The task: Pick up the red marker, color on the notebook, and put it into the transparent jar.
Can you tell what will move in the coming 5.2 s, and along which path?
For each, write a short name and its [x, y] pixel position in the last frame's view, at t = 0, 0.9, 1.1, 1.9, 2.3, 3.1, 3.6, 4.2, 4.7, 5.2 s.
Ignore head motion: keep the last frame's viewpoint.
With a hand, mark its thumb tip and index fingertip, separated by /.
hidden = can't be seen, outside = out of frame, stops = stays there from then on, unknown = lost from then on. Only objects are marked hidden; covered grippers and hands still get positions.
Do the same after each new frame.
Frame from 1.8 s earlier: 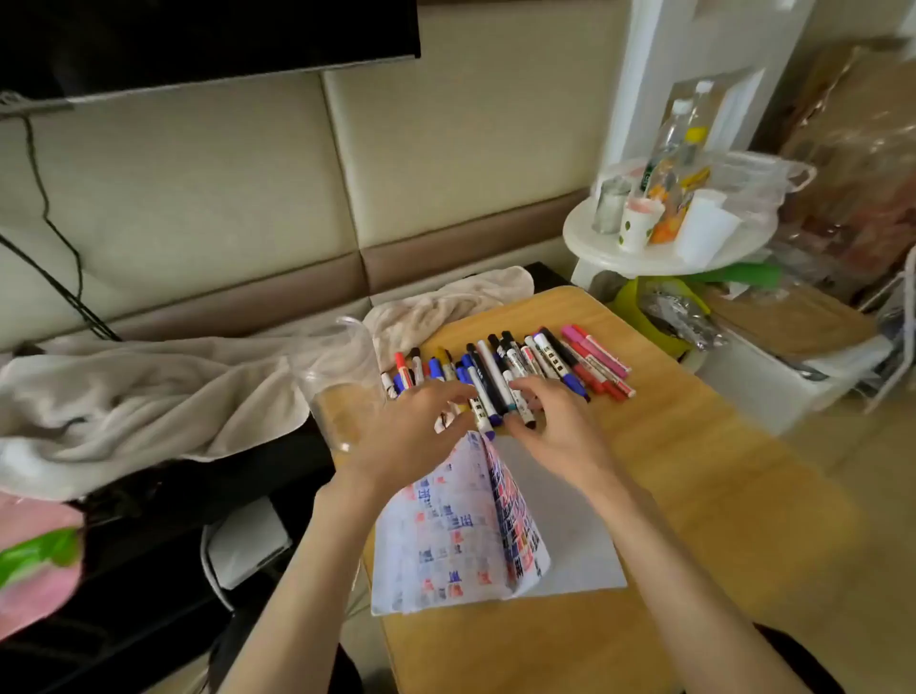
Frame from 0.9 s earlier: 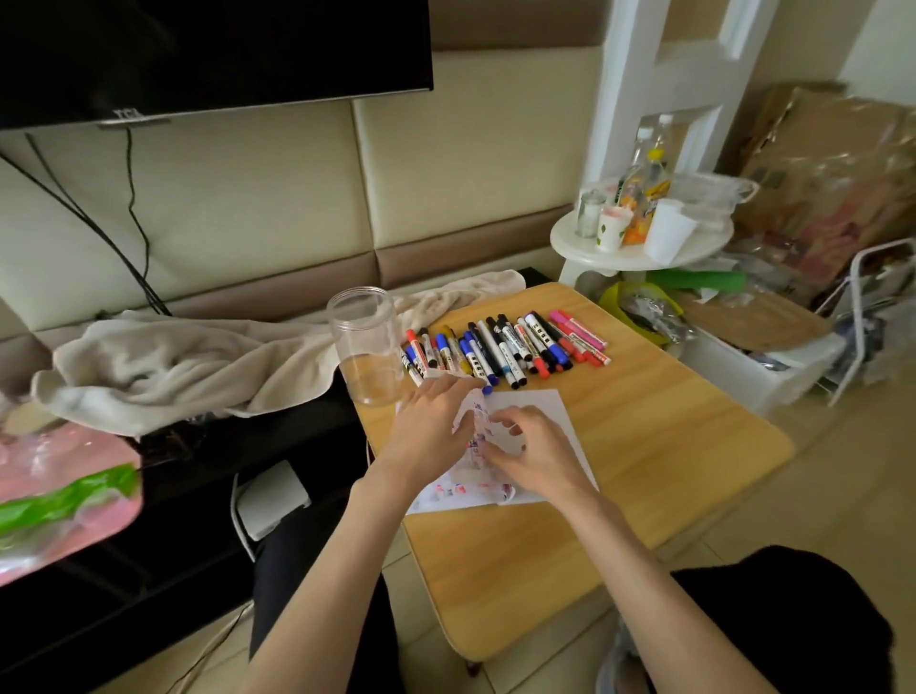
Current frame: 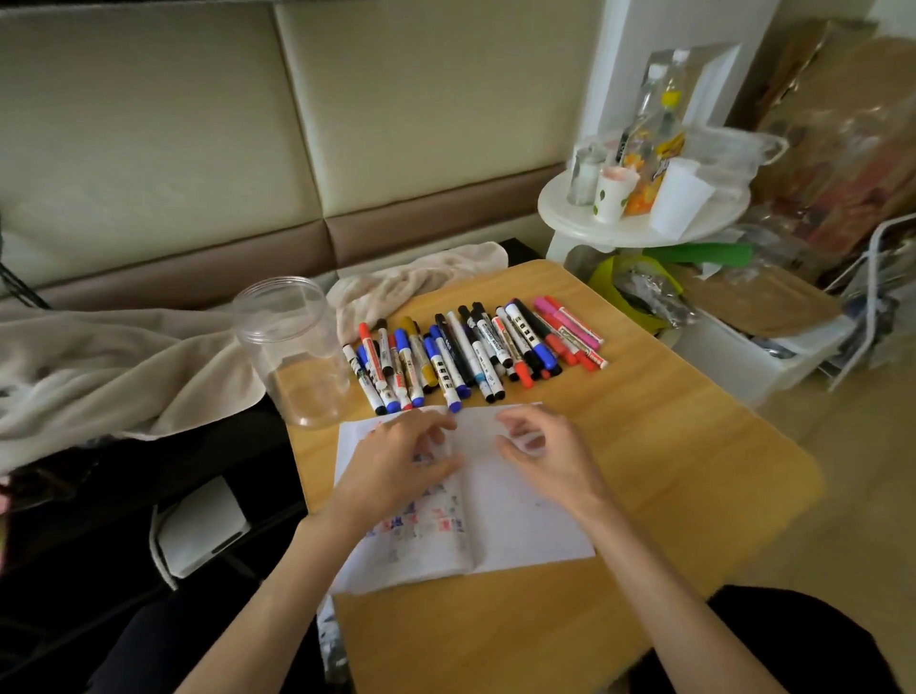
open notebook: [465, 497] [461, 493] [461, 493] [461, 493] [461, 493] [461, 493] [461, 493] [459, 514] stops
red whiteboard marker: [581, 346] [579, 345] [599, 339] [520, 408] [510, 415] [511, 413] [541, 402] [534, 406] [505, 400] [503, 404]
red marker cap: hidden [558, 328] [572, 335] [474, 424] [470, 435] [469, 431] [468, 462] [466, 506] [464, 511] [468, 496]
left hand: [460, 459]/[457, 426] [479, 434]/[483, 415] [472, 435]/[477, 415] [478, 428]/[481, 429] [464, 437]/[464, 453] [474, 430]/[477, 446] [474, 463]/[474, 461] [470, 512]/[475, 504] [470, 519]/[474, 508] [468, 498]/[469, 489]
right hand: [498, 443]/[495, 419] [601, 369]/[606, 359] [624, 347]/[628, 337] [494, 408]/[487, 428] [483, 416]/[477, 437] [485, 417]/[482, 423] [518, 396]/[514, 404] [514, 395]/[511, 421] [473, 404]/[480, 401] [474, 405]/[476, 409]

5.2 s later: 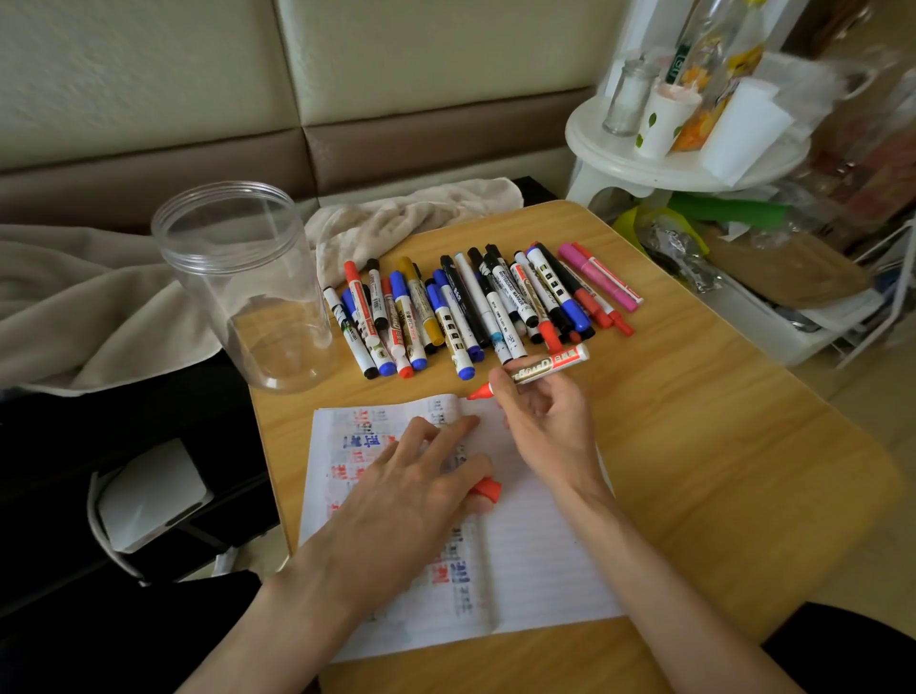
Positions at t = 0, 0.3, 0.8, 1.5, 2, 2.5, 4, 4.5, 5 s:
red whiteboard marker: [531, 372] [529, 373] [532, 374] [532, 376] [530, 377] [527, 378] [563, 383] [521, 408] [510, 417]
red marker cap: [487, 489] [484, 489] [484, 489] [480, 485] [481, 483] [482, 481] [465, 442] [466, 437] [459, 425]
left hand: [488, 494]/[485, 478] [486, 490]/[483, 475] [487, 493]/[480, 478] [489, 501]/[482, 486] [489, 498]/[482, 484] [492, 495]/[487, 483] [481, 451]/[479, 433] [486, 446]/[481, 434] [477, 428]/[483, 421]
right hand: [494, 371]/[497, 377] [493, 374]/[495, 377] [496, 375]/[499, 380] [498, 376]/[502, 379] [495, 383]/[500, 381] [490, 382]/[492, 384] [527, 391]/[534, 389] [493, 422]/[500, 422] [536, 416]/[533, 399]

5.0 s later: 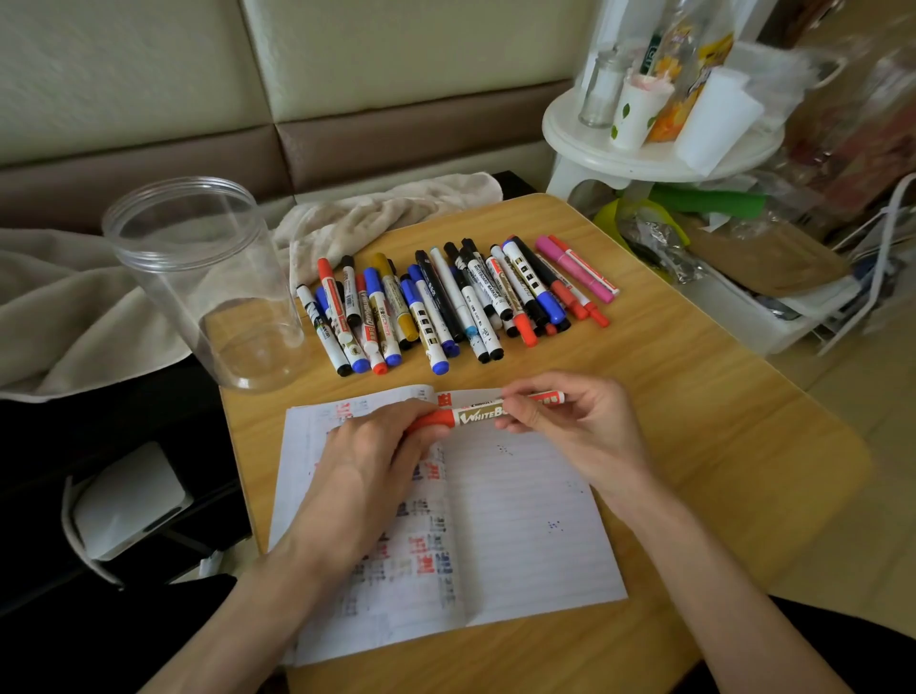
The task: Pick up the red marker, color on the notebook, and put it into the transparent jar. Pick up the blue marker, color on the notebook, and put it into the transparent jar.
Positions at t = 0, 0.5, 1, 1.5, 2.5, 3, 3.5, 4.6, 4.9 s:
red whiteboard marker: [484, 411] [480, 407] [388, 323] [158, 102] [248, 261] [250, 325] stops
red marker cap: [432, 419] [424, 408] [329, 316] [57, 46] [237, 205] [219, 284] stops
blue marker with gold label: [424, 326] [424, 326] [424, 326] [424, 326] [424, 326] [424, 326] [424, 326] [494, 335] [499, 374]
blue marker cap: [409, 292] [409, 292] [409, 292] [409, 292] [409, 292] [409, 292] [409, 292] [452, 340] [451, 390]
left hand: [445, 421]/[453, 415] [438, 407]/[449, 400] [354, 326]/[363, 317] [60, 64]/[81, 42] [235, 218]/[189, 164] [205, 235]/[154, 185] [419, 395]/[440, 380] [421, 396]/[422, 363] [457, 401]/[459, 367]
right hand: [506, 408]/[503, 391] [496, 404]/[495, 387] [436, 425]/[437, 407] [393, 460]/[384, 435] [391, 452]/[380, 431] [390, 455]/[382, 432] [479, 382]/[485, 356] [526, 333]/[541, 330] [563, 341]/[554, 347]

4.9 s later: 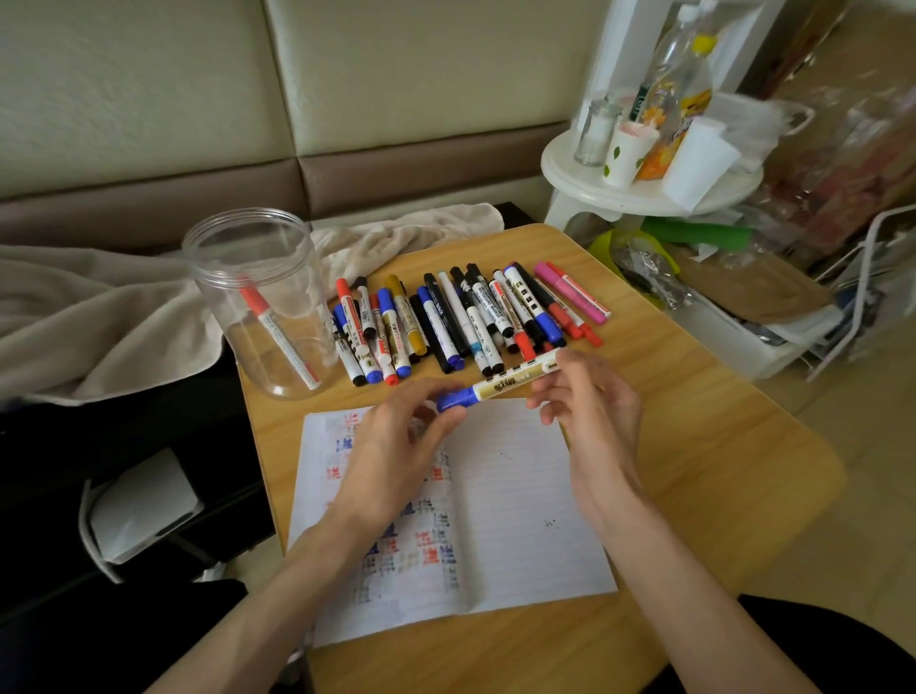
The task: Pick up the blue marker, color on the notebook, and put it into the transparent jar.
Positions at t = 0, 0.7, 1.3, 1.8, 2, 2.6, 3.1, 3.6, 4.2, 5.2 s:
blue marker cap: [457, 399] [456, 401] [451, 410] stops
left hand: [464, 406]/[465, 377] [470, 402]/[469, 412] [466, 411]/[469, 414] [462, 405]/[457, 430] [463, 410]/[462, 414] [464, 402]/[465, 422] [460, 403]/[465, 420] [456, 400]/[468, 425] [463, 408]/[470, 415] [461, 409]/[459, 418]
right hand: [558, 355]/[551, 360] [494, 386]/[494, 392] [479, 389]/[477, 395] [475, 395]/[471, 387] [468, 392]/[472, 383] [478, 390]/[476, 381] [473, 387]/[479, 408] [475, 399]/[471, 391] [471, 398]/[471, 397] [486, 375]/[480, 395]

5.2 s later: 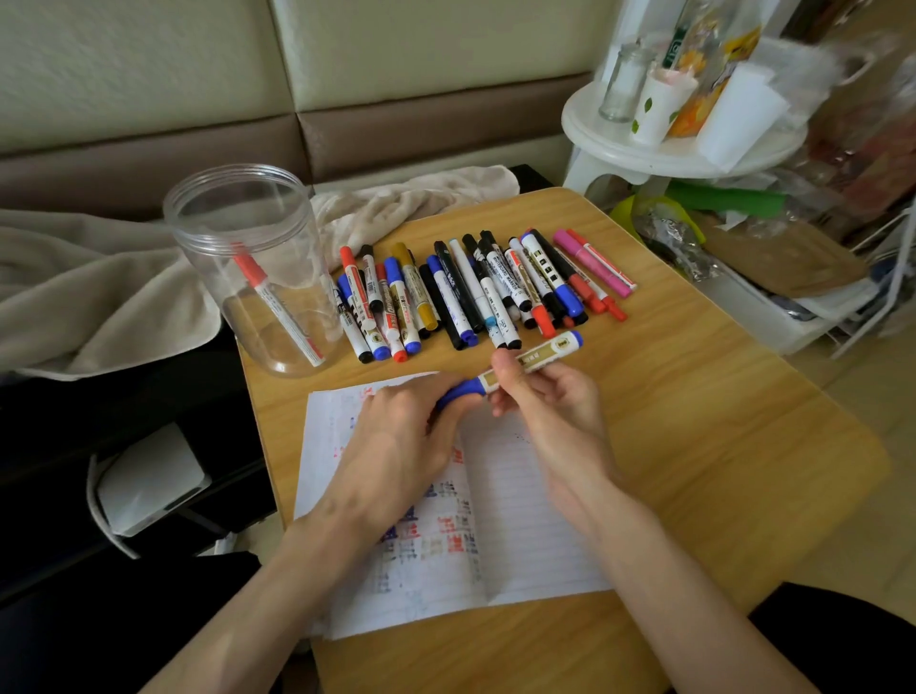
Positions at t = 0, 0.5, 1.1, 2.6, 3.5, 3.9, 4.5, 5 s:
blue marker with gold label: [512, 368] [557, 351] [537, 354] [538, 356] [533, 359] [536, 360] stops
blue marker cap: [459, 391] [455, 410] [466, 437] [455, 441] stops
left hand: [477, 390]/[475, 400] [470, 418]/[472, 397] [470, 447]/[477, 422] [472, 454]/[476, 433] [473, 454]/[475, 434] [474, 454]/[475, 436] [474, 454]/[477, 435] [473, 446]/[476, 426]
right hand: [505, 354]/[496, 375] [528, 351]/[527, 348] [499, 354]/[503, 358] [501, 360]/[505, 370] [496, 363]/[500, 363] [496, 366]/[498, 377] [504, 361]/[506, 364] [501, 373]/[507, 379]

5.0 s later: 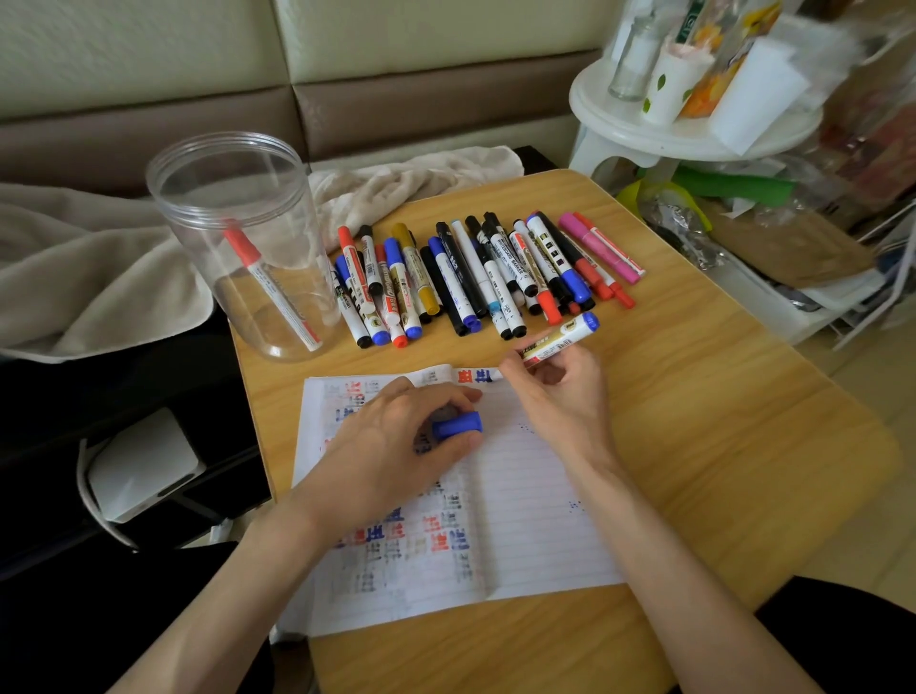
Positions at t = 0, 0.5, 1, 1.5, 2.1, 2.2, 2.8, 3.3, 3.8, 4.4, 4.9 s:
blue marker with gold label: [548, 343] [554, 351] [501, 362] [493, 374] [491, 379] [491, 379] [515, 385] [500, 404] [492, 400] [382, 247] [147, 112]
blue marker cap: [458, 425] [454, 395] [443, 377] [437, 373] [436, 379] [436, 378] [444, 386] [454, 394] [434, 386] [304, 219] [89, 46]
left hand: [477, 435]/[479, 415] [471, 404]/[469, 382] [463, 387]/[466, 363] [449, 377]/[455, 367] [437, 385]/[450, 373] [438, 384]/[452, 371] [489, 363]/[503, 366] [445, 311]/[501, 338] [487, 341]/[506, 341] [345, 235]/[325, 202] [129, 90]/outside
right hand: [505, 360]/[512, 367] [513, 365]/[516, 359] [512, 356]/[501, 362] [514, 377]/[504, 355] [508, 378]/[501, 364] [504, 381]/[498, 362] [520, 358]/[547, 390] [497, 372]/[529, 409] [495, 369]/[537, 407] [470, 369]/[483, 311] [440, 390]/[438, 366]

